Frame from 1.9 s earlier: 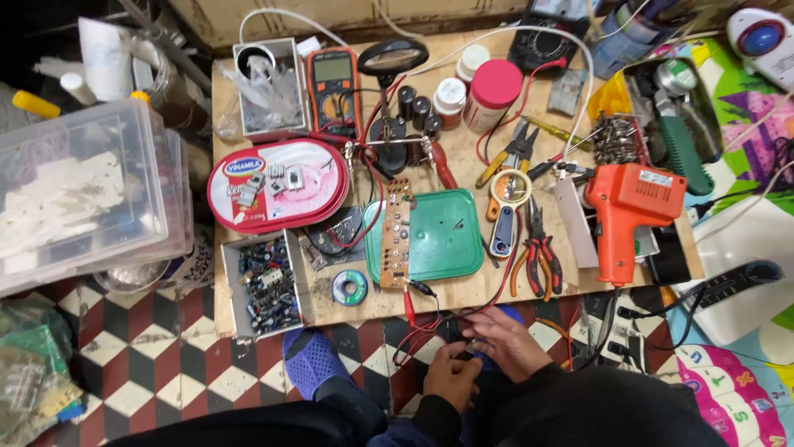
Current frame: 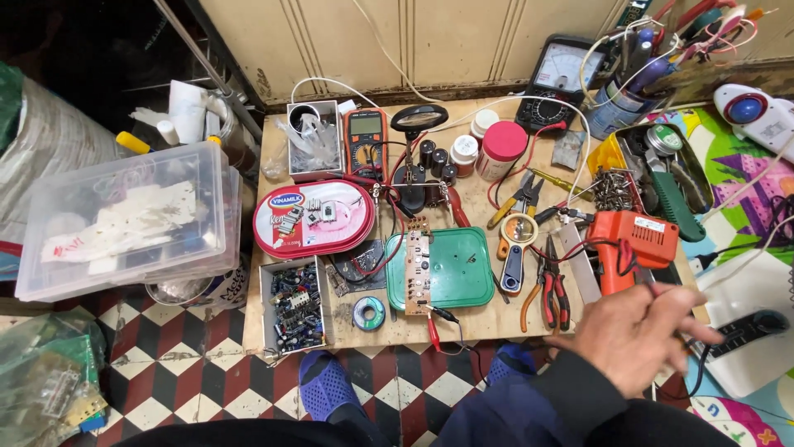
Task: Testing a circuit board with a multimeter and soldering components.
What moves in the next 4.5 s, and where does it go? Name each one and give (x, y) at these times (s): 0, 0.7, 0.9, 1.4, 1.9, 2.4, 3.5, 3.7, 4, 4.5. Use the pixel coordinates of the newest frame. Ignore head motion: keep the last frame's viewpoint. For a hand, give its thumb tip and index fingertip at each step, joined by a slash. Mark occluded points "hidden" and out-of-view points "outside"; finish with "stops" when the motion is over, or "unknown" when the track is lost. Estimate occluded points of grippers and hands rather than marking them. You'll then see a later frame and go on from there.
black multimeter probe: hidden (563, 317) (575, 326) (577, 313) (566, 305) (548, 272) (510, 278) (510, 286) (503, 282) (481, 261)
red multimeter probe: hidden (562, 300) (581, 318) (585, 305) (575, 299) (555, 248) stops
left hand: (690, 289)/(701, 302) (586, 302)/(597, 311) (582, 299)/(605, 307) (593, 292)/(612, 290) (583, 283)/(602, 278) (537, 347)/(512, 318) (429, 343)/(425, 349) (432, 342)/(426, 341) (445, 338)/(439, 335) (439, 333)/(445, 338)
right hand: (622, 425)/(612, 404) (674, 308)/(648, 306) (685, 331)/(655, 319) (624, 324)/(600, 302) (605, 311)/(598, 299) (581, 264)/(573, 265) (526, 289)/(529, 279) (532, 295)/(532, 285) (534, 288)/(525, 280) (513, 263)/(511, 259)

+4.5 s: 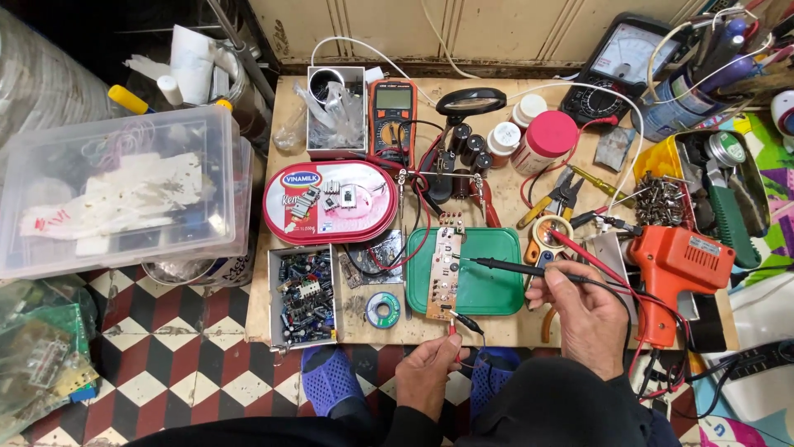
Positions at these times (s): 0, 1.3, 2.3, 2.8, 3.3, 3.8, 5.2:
black multimeter probe: (514, 267) (494, 251) (491, 253) (485, 256) stops
right hand: (551, 274)/(547, 268) (519, 256)/(514, 253) (513, 264)/(508, 259) (501, 269)/(500, 256) (497, 271)/(496, 256) (494, 278)/(489, 259) (494, 278)/(490, 258)

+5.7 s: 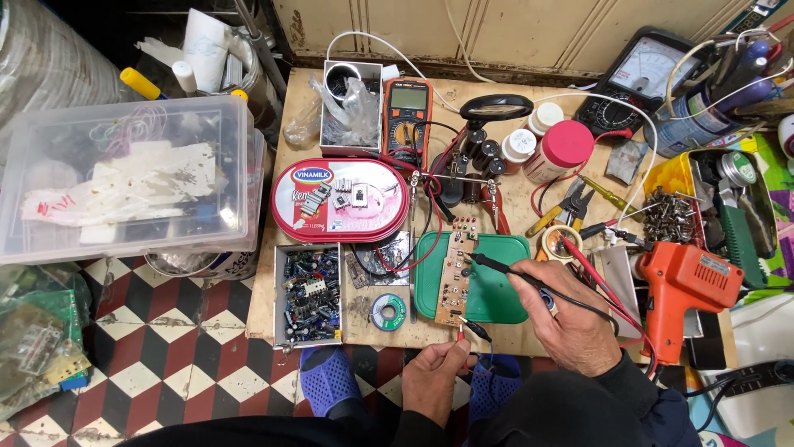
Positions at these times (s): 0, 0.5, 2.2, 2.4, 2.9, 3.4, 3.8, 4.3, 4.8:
black multimeter probe: (500, 267) (499, 267) (524, 258) (517, 259) (502, 263) (501, 265) (501, 266) (507, 262) (516, 260)
left hand: (466, 342)/(468, 346) (466, 341)/(469, 346) (478, 300)/(484, 318) (468, 333)/(473, 345) stops
right hand: (516, 287)/(515, 267) (512, 286)/(510, 266) (535, 272)/(534, 258) (534, 271)/(531, 258) (519, 284)/(514, 264) (517, 288)/(511, 264) (516, 293)/(509, 265) (530, 277)/(526, 264) (550, 269)/(544, 263)

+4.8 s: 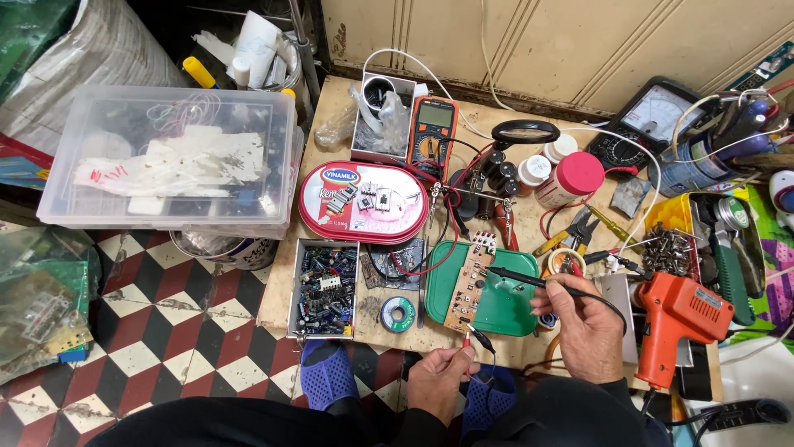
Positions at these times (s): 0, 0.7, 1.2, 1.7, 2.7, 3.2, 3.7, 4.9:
right hand: (553, 288)/(546, 282) (551, 285)/(545, 280) (551, 285)/(545, 279) (549, 287)/(542, 279) (546, 285)/(536, 285) (552, 280)/(540, 276) (569, 284)/(563, 280) (556, 287)/(552, 278)

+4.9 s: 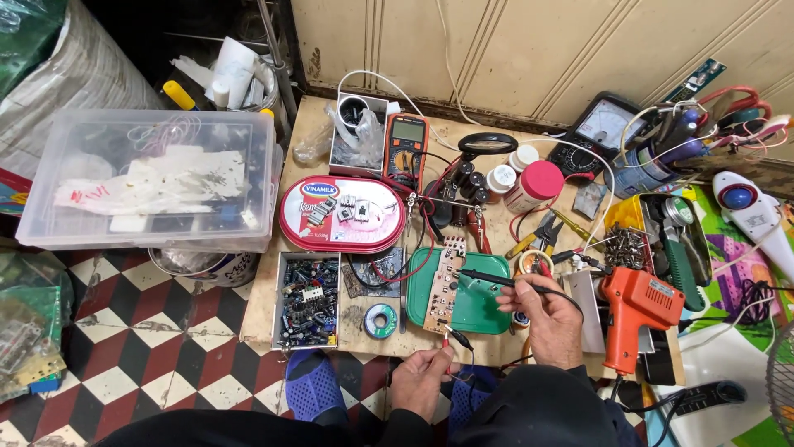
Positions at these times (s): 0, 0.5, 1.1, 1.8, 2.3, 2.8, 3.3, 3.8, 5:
black multimeter probe: (491, 278) (491, 279) (489, 279) (489, 281) (488, 279) (484, 282) (482, 283) (483, 284) (556, 330)
right hand: (520, 287)/(516, 280) (518, 286)/(515, 280) (518, 286)/(514, 281) (514, 292)/(508, 282) (511, 292)/(506, 282) (500, 303)/(496, 280) (499, 306)/(493, 281) (497, 305)/(492, 280) (583, 352)/(573, 348)

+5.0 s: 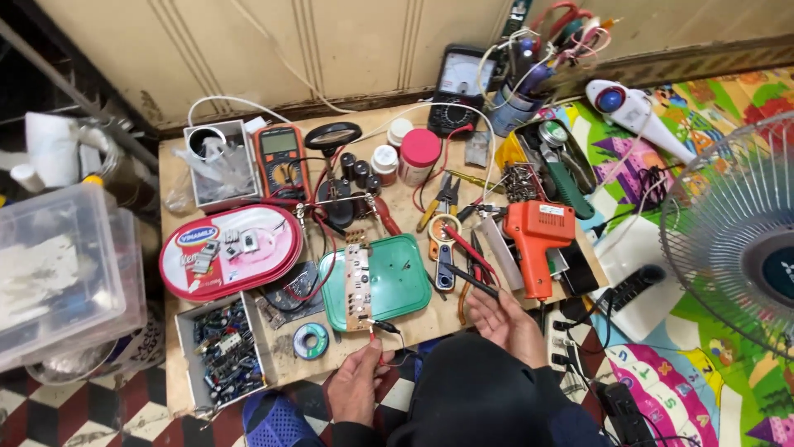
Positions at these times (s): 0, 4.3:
black multimeter probe: (475, 283) (443, 263)

